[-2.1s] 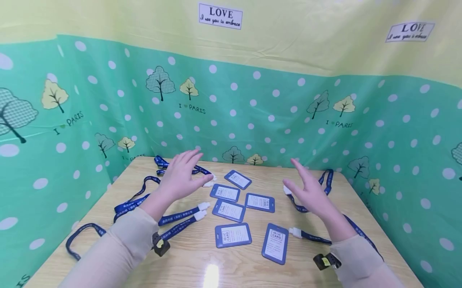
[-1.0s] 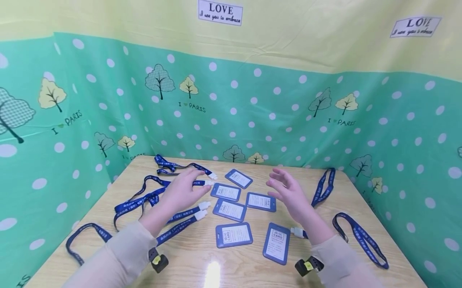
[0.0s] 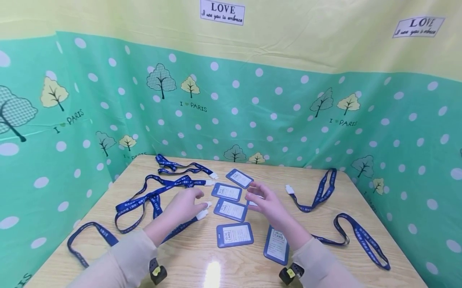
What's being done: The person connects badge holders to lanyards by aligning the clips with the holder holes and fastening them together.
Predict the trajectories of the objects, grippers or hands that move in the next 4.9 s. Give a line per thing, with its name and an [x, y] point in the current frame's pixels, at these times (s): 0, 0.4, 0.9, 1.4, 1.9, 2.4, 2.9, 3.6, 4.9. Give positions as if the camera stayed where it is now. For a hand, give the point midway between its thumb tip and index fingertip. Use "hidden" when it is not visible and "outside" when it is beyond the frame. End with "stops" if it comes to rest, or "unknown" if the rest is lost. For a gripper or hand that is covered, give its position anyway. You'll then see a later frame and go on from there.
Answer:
left hand: [202, 201] [202, 207] [203, 214] [200, 217] [200, 217] [200, 220] [199, 223] [199, 230] [199, 233]
right hand: [245, 189] [237, 195] [230, 200] [225, 203] [224, 204] [226, 203] [227, 206] [226, 217] [227, 219]

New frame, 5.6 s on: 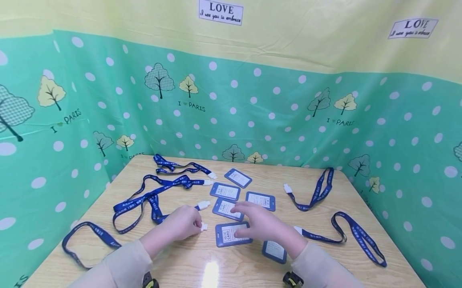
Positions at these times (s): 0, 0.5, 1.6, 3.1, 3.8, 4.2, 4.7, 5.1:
right hand: [229, 224] [228, 234] [231, 242] [228, 243] stops

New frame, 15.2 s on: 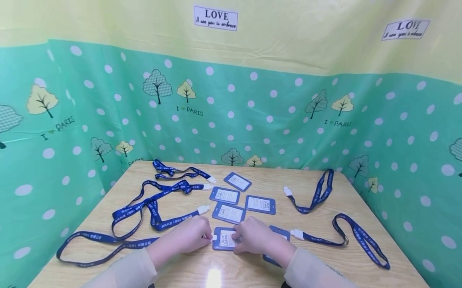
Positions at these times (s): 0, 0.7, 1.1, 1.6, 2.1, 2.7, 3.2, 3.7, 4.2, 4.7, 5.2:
left hand: [208, 244] [214, 230] [218, 215] [216, 197] [213, 190] [208, 190] [206, 196] [204, 205] [203, 207] [202, 211] [203, 213]
right hand: [228, 249] [234, 232] [239, 208] [241, 186] [235, 178] [230, 182] [227, 185] [223, 191] [218, 197] stops

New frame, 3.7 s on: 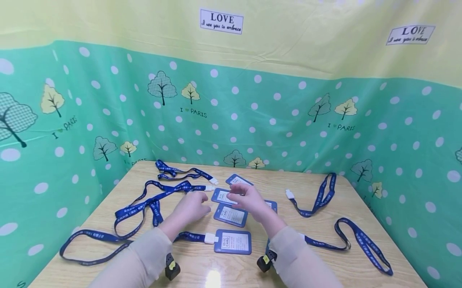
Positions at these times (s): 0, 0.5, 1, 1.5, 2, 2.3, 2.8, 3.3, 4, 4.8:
left hand: [206, 206] [205, 208] [204, 212] [205, 214] [204, 216] [203, 218] stops
right hand: [225, 192] [220, 199] [218, 200] [220, 201] [222, 204] [222, 208] [221, 216] [221, 216] [224, 204] [231, 205]

